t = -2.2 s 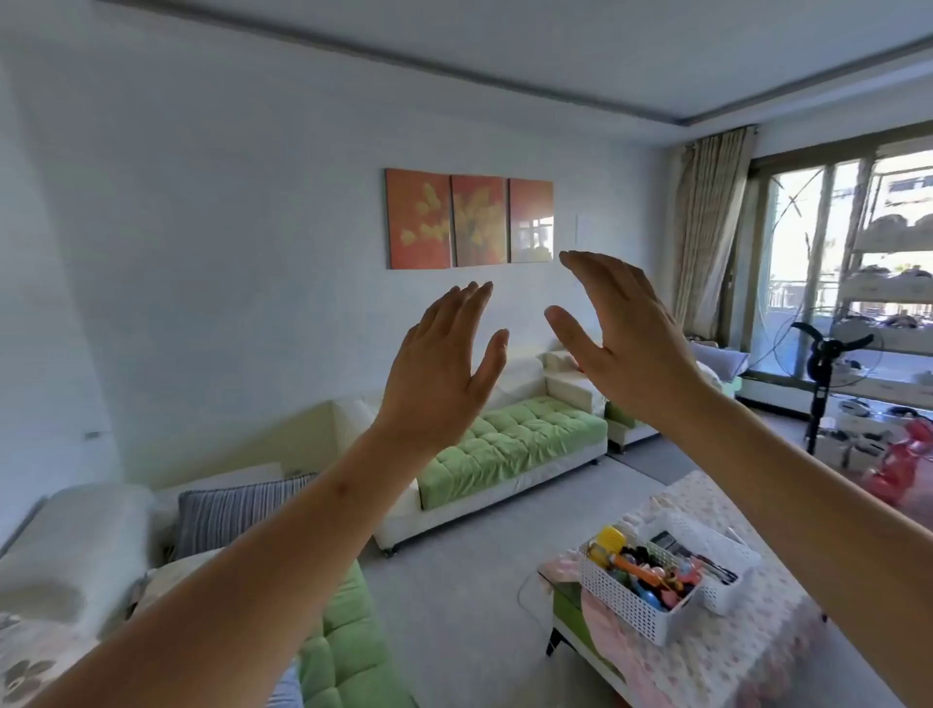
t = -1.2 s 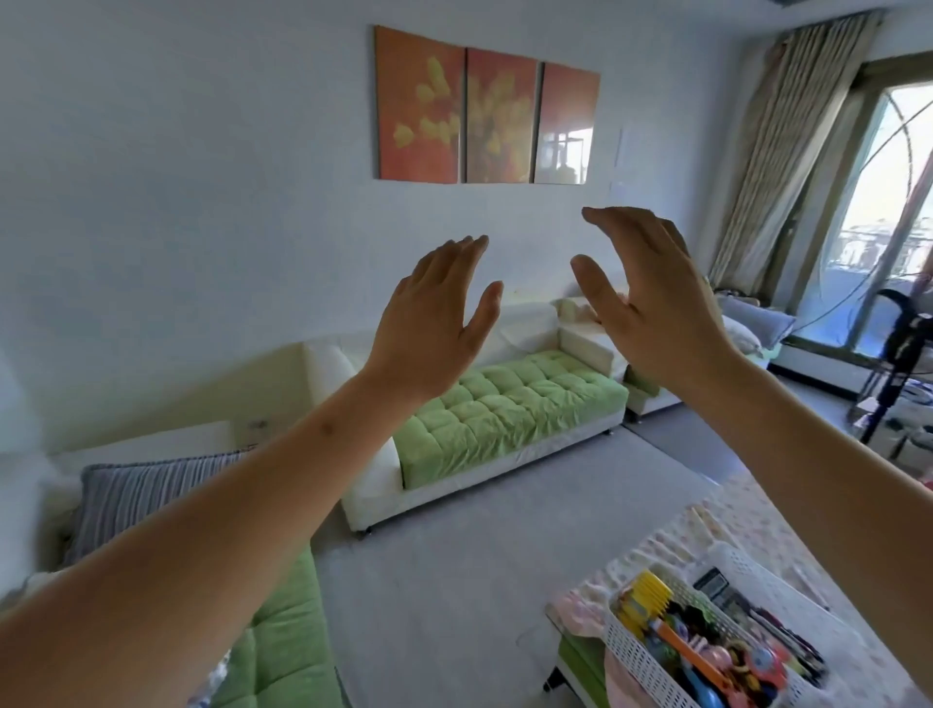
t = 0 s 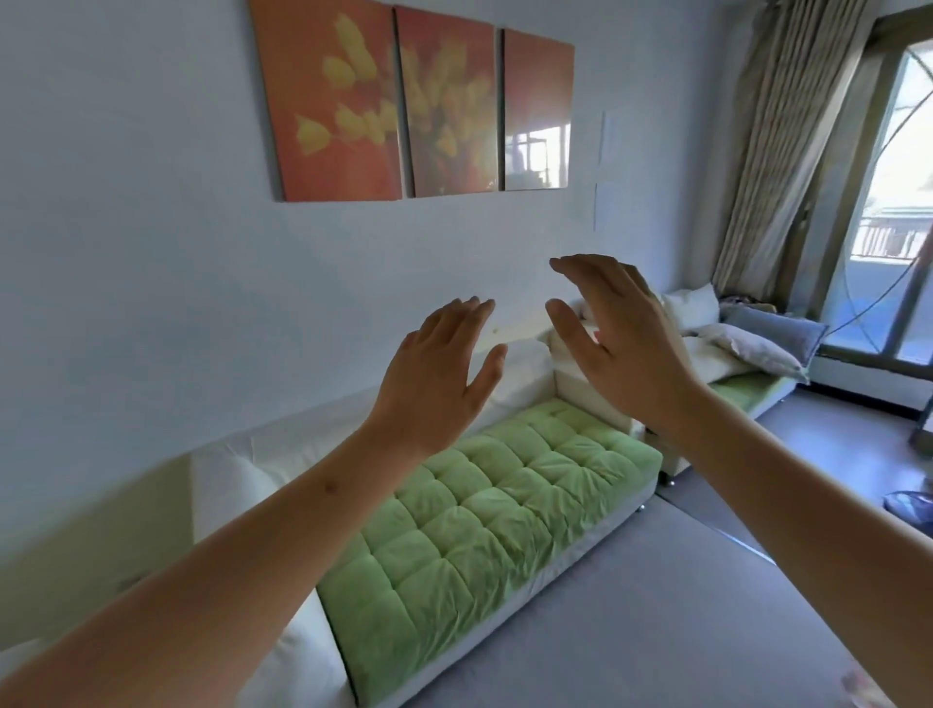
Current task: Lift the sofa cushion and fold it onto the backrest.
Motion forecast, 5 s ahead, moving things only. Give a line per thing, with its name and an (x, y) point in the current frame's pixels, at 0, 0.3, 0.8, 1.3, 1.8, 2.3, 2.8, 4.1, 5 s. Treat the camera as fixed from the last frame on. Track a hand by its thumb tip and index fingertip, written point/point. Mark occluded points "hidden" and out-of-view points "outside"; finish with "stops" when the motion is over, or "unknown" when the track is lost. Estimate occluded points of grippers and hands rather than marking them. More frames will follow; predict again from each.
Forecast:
green sofa seat cushion with peach underside: (488, 518) (488, 518) (488, 518) (488, 518) (488, 518) (488, 518) (488, 518) (483, 500) (521, 481)
left hand: (499, 346)/(485, 303) (473, 284)/(467, 261) (525, 270)/(517, 256) (533, 254)/(523, 244) (487, 254)/(478, 247) (459, 287)/(450, 283) (461, 311)/(450, 310) (452, 428)/(451, 438) (476, 405)/(470, 420)
right hand: (557, 298)/(558, 265) (510, 257)/(516, 235) (546, 249)/(547, 238) (552, 239)/(549, 233) (500, 239)/(496, 234) (472, 278)/(467, 278) (468, 309)/(463, 309) (462, 421)/(469, 427) (498, 392)/(499, 396)

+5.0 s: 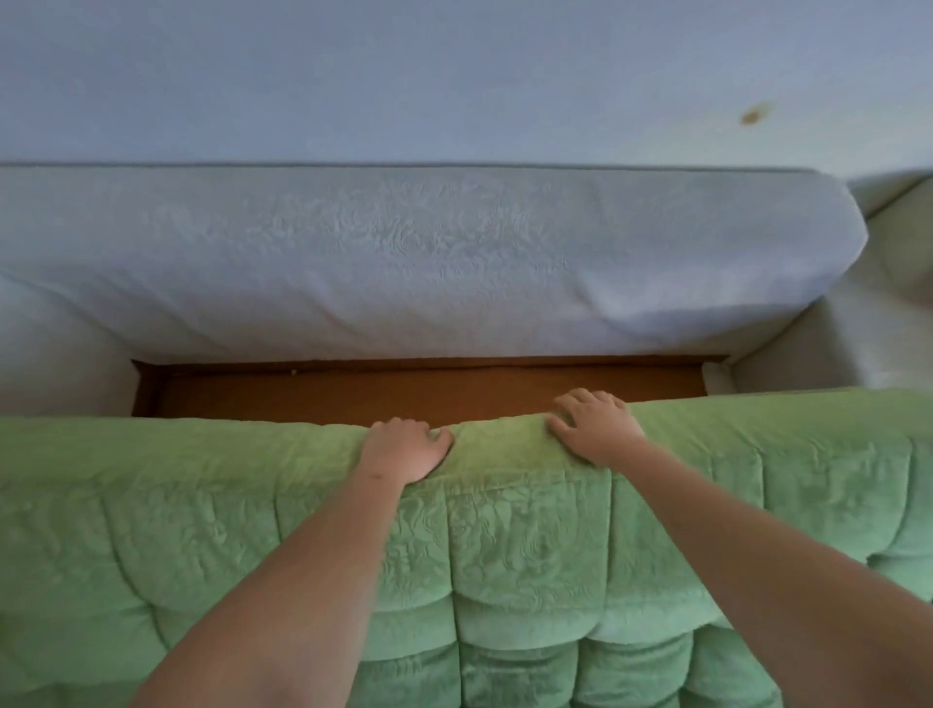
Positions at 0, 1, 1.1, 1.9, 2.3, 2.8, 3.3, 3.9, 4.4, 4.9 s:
green sofa seat cushion with peach underside: (496, 555) (564, 701) (577, 699) (673, 526) (751, 444) outside outside outside (908, 313) (824, 440)
left hand: (449, 427)/(421, 442) (386, 521)/(328, 597) (383, 526)/(315, 614) (620, 491)/(558, 429) (691, 391)/(619, 344) (912, 267)/(878, 268) outside/(914, 269) outside (905, 196)/(870, 198) (727, 332)/(670, 293)
right hand: (547, 414)/(557, 404) (592, 460)/(639, 492) (599, 422)/(637, 441) (688, 395)/(704, 336) (751, 352)/(792, 291) outside outside outside outside (819, 280)/(852, 239)

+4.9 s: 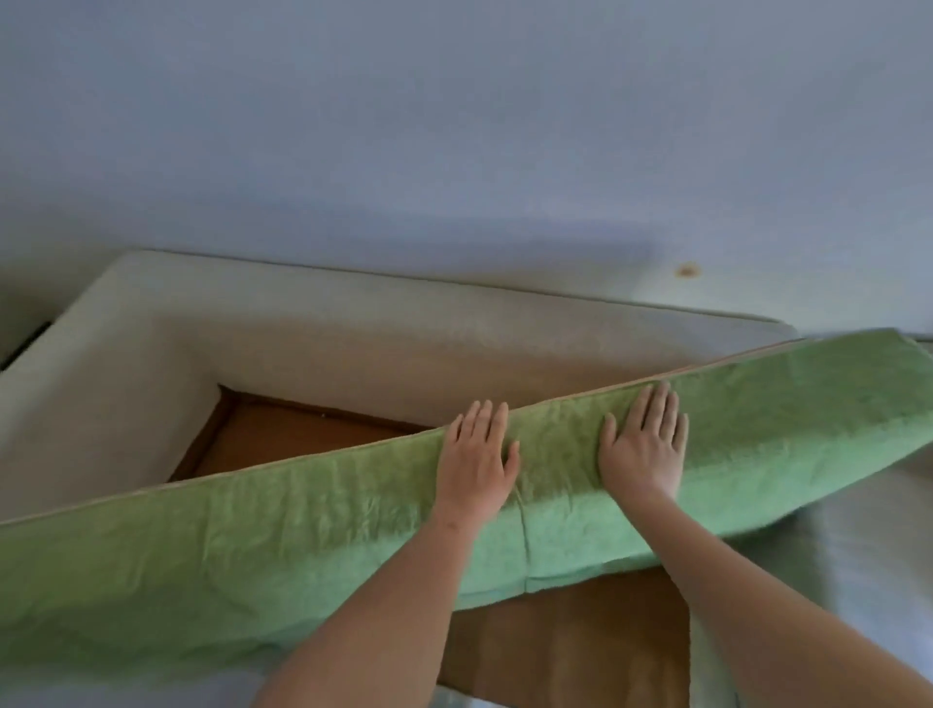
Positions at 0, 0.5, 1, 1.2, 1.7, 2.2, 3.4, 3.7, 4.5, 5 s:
green sofa seat cushion with peach underside: (496, 518) (354, 533) (234, 574) (184, 583) (123, 611) (131, 596) (209, 485) (271, 401) (333, 370) (325, 380)
left hand: (515, 439)/(498, 404) (155, 549)/(155, 500) outside outside outside outside outside (3, 260)/(22, 257) (100, 272)/(106, 259) (73, 291)/(79, 275)
right hand: (613, 416)/(656, 390) (273, 489)/(331, 440) outside/(43, 486) outside outside outside outside (46, 233)/(77, 249) (126, 262)/(145, 278) (94, 281)/(122, 291)

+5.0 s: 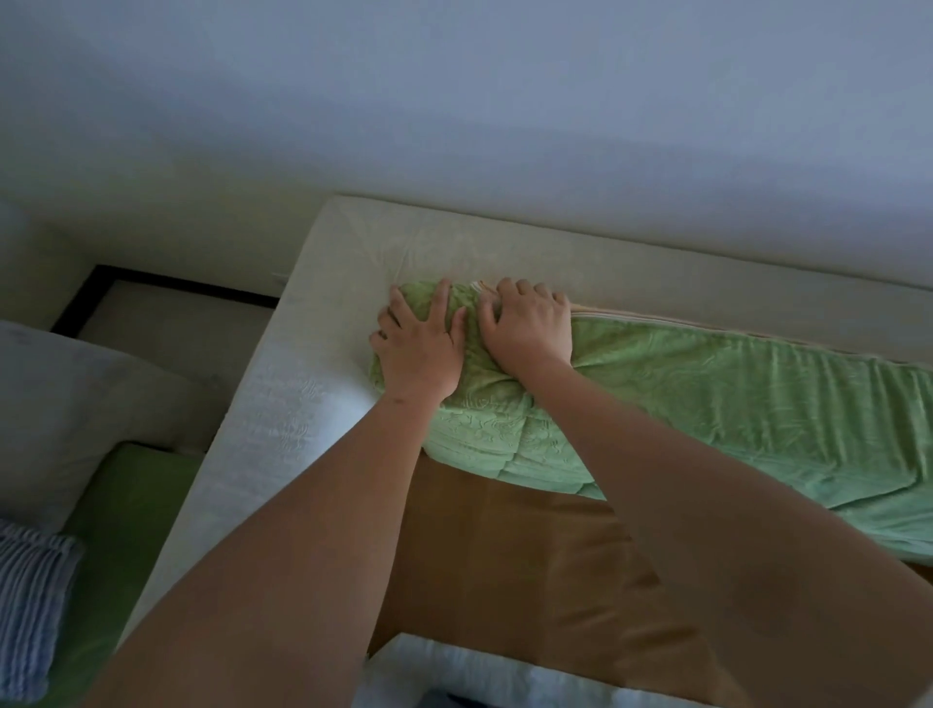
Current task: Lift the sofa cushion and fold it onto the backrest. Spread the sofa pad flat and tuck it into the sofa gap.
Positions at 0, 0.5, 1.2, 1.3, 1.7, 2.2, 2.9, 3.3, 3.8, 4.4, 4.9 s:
green sofa seat cushion with peach underside: (685, 409) (736, 460) (679, 540) (669, 552) (680, 576) (658, 597) stops
left hand: (459, 312)/(438, 280) (580, 451)/(559, 371) outside/(704, 617) outside/(709, 642) outside outside outside outside outside (389, 611)/(384, 573) (399, 506)/(396, 491)
right hand: (488, 295)/(504, 306) (725, 464)/(753, 409) outside/(828, 637) outside/(821, 662) outside outside outside outside outside/(546, 681) (450, 613)/(468, 566) (434, 534)/(457, 502)

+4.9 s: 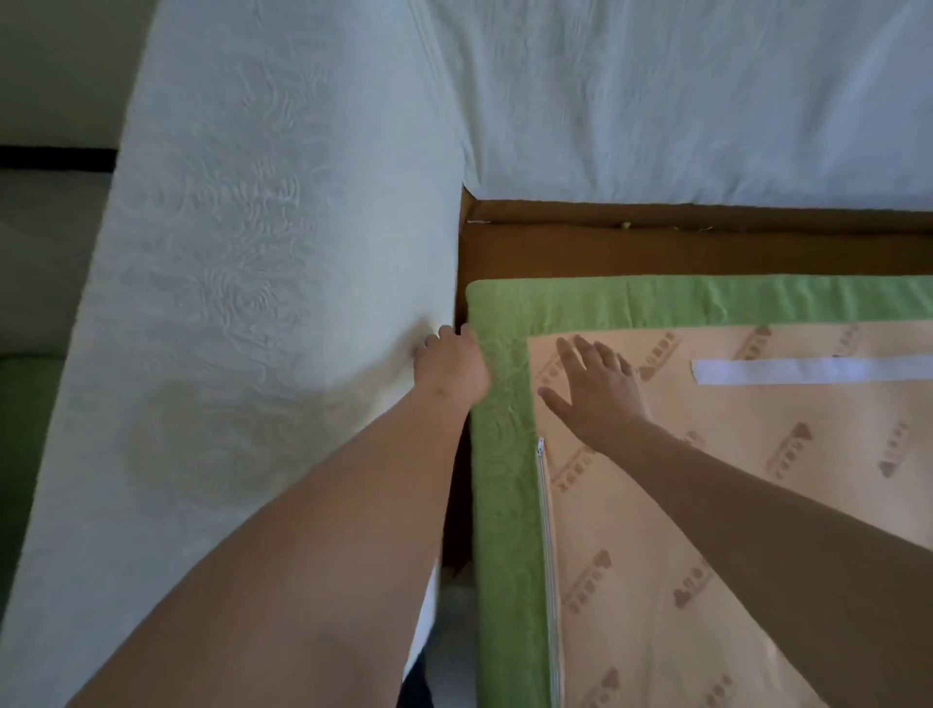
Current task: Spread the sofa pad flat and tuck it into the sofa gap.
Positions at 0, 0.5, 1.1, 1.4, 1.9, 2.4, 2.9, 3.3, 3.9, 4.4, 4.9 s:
green sofa seat cushion with peach underside: (729, 504) (660, 472) (611, 429) (630, 390) (611, 346) (607, 353) (601, 337) (616, 335) (816, 406) stops
left hand: (478, 356)/(464, 337) (470, 299)/(450, 296) (504, 274)/(495, 301) (515, 238)/(504, 271) (511, 171)/(496, 193) (522, 161)/(513, 181) (495, 186)/(482, 200) (496, 210)/(477, 184) (517, 227)/(520, 213) unknown
right hand: (544, 385)/(565, 336) (500, 292)/(515, 255) (526, 268)/(532, 301) (537, 231)/(542, 266) (552, 157)/(554, 186) (535, 161)/(543, 180) (520, 185)/(535, 191) (505, 201)/(538, 178) (554, 268)/(562, 211) unknown

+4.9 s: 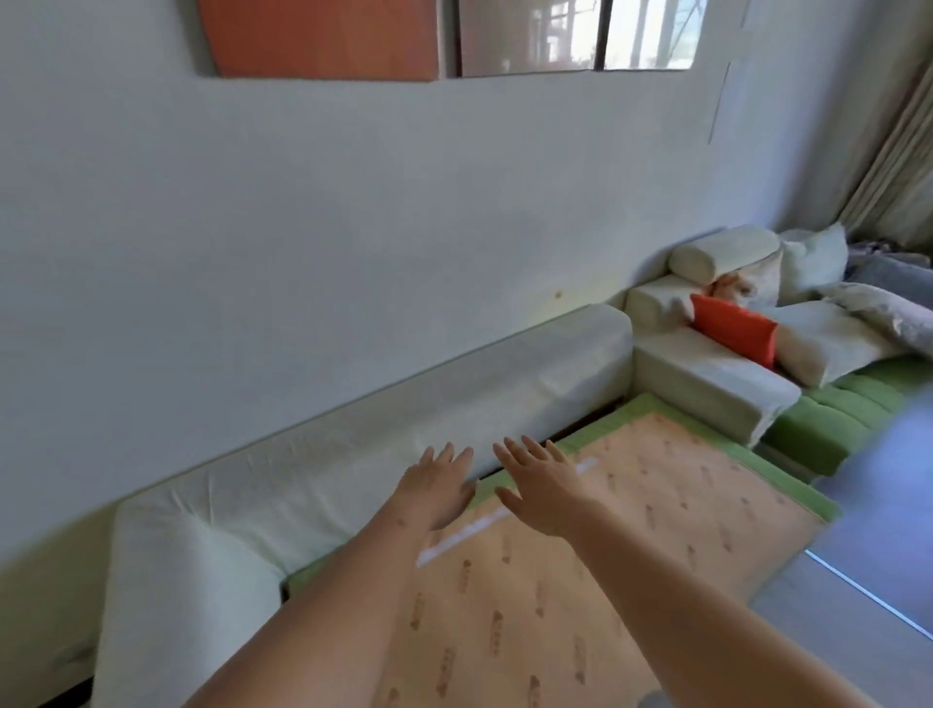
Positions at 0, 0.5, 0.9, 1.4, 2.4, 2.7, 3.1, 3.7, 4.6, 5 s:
green sofa seat cushion with peach underside: (576, 562) (576, 562) (576, 562) (576, 562) (576, 562) (576, 562) (623, 545) (608, 501) (591, 466) (599, 450)
left hand: (474, 477)/(467, 444) (677, 417)/(662, 393) (712, 353)/(700, 337) (724, 324)/(708, 315) (671, 339)/(658, 341) (638, 382)/(629, 388) (618, 409)/(605, 412) (601, 393)/(589, 400) (599, 406)/(592, 405) (621, 408)/(603, 404)
right hand: (493, 482)/(495, 436) (709, 429)/(703, 394) (734, 363)/(727, 339) (767, 324)/(754, 304) (712, 339)/(696, 333) (665, 375)/(658, 373) (624, 402)/(625, 398) (606, 384)/(609, 389) (609, 394)/(612, 390) (618, 403)/(617, 392)

